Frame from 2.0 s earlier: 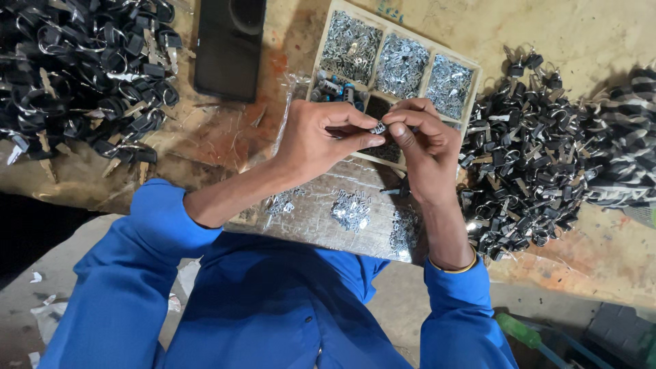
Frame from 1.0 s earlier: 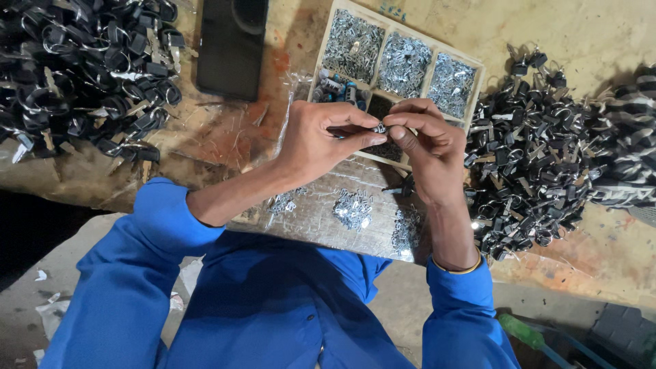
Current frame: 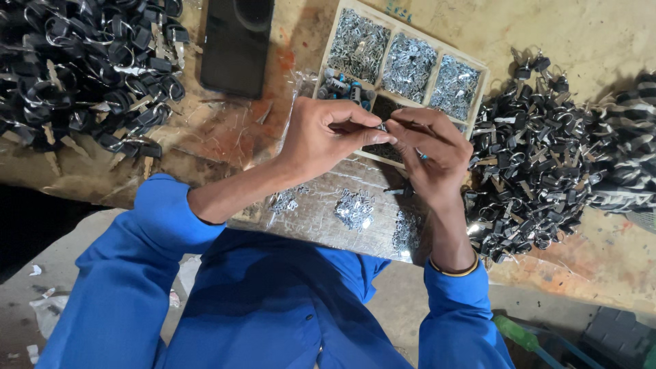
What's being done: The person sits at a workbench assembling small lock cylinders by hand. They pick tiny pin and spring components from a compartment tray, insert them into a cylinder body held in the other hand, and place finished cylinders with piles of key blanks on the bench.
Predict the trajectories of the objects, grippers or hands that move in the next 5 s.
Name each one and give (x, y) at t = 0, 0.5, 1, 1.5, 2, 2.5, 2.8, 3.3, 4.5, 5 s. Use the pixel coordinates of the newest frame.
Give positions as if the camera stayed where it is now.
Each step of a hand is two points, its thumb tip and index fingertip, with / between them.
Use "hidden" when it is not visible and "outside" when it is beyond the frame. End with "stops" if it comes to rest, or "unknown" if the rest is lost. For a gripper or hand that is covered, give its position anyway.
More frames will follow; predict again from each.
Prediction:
right hand: (388, 135)/(390, 125) (397, 129)/(404, 121) (395, 146)/(392, 129) (391, 143)/(393, 131) (401, 130)/(400, 118) (401, 120)/(404, 113) (407, 119)/(418, 113) (398, 133)/(393, 125) stops

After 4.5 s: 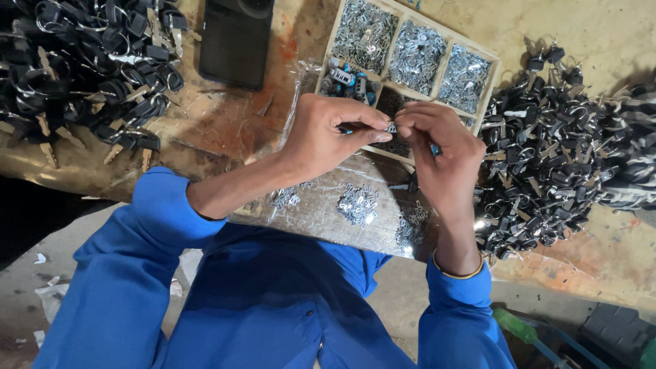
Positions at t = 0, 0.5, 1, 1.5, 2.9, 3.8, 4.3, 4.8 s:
small metal lock cylinder with blue end: (392, 127) (390, 124) (391, 124) (392, 126) (298, 249) (282, 248) (310, 258) (316, 258)
left hand: (385, 135)/(384, 122) (382, 131)/(383, 117) (385, 130)/(384, 120) (382, 134)/(382, 120) (290, 261)/(290, 245) (276, 261)/(271, 247) (301, 270)/(299, 255) (308, 271)/(309, 257)
right hand: (402, 125)/(405, 118) (403, 129)/(402, 116) (402, 130)/(403, 119) (436, 168)/(440, 149) (319, 267)/(317, 265) (299, 253)/(300, 228) (330, 267)/(326, 260) (322, 268)/(342, 259)

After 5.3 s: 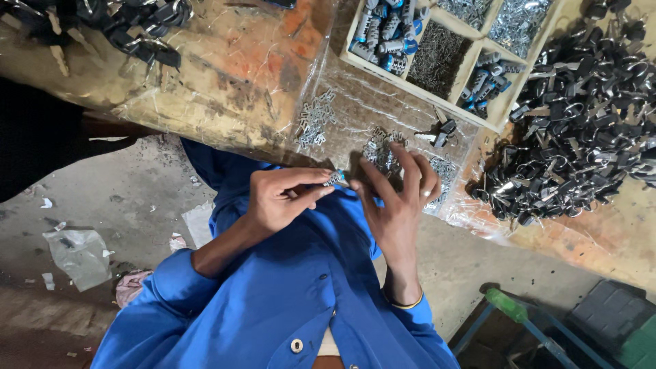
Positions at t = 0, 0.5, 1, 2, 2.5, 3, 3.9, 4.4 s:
small metal lock cylinder with blue end: (334, 178) (332, 173) (334, 173) (336, 174) (344, 178) (351, 182) stops
left hand: (324, 190)/(326, 175) (324, 186)/(323, 172) (323, 186)/(325, 171) (328, 186)/(327, 172) (336, 187)/(336, 172) (342, 193)/(341, 177) (345, 192)/(342, 177) (338, 194)/(342, 184)
right hand: (354, 185)/(364, 163) (356, 197)/(356, 193) (340, 180)/(358, 161) (368, 182)/(369, 175) (350, 183)/(360, 187) (412, 190)/(424, 178) (365, 195)/(369, 191) (354, 201)/(358, 189)

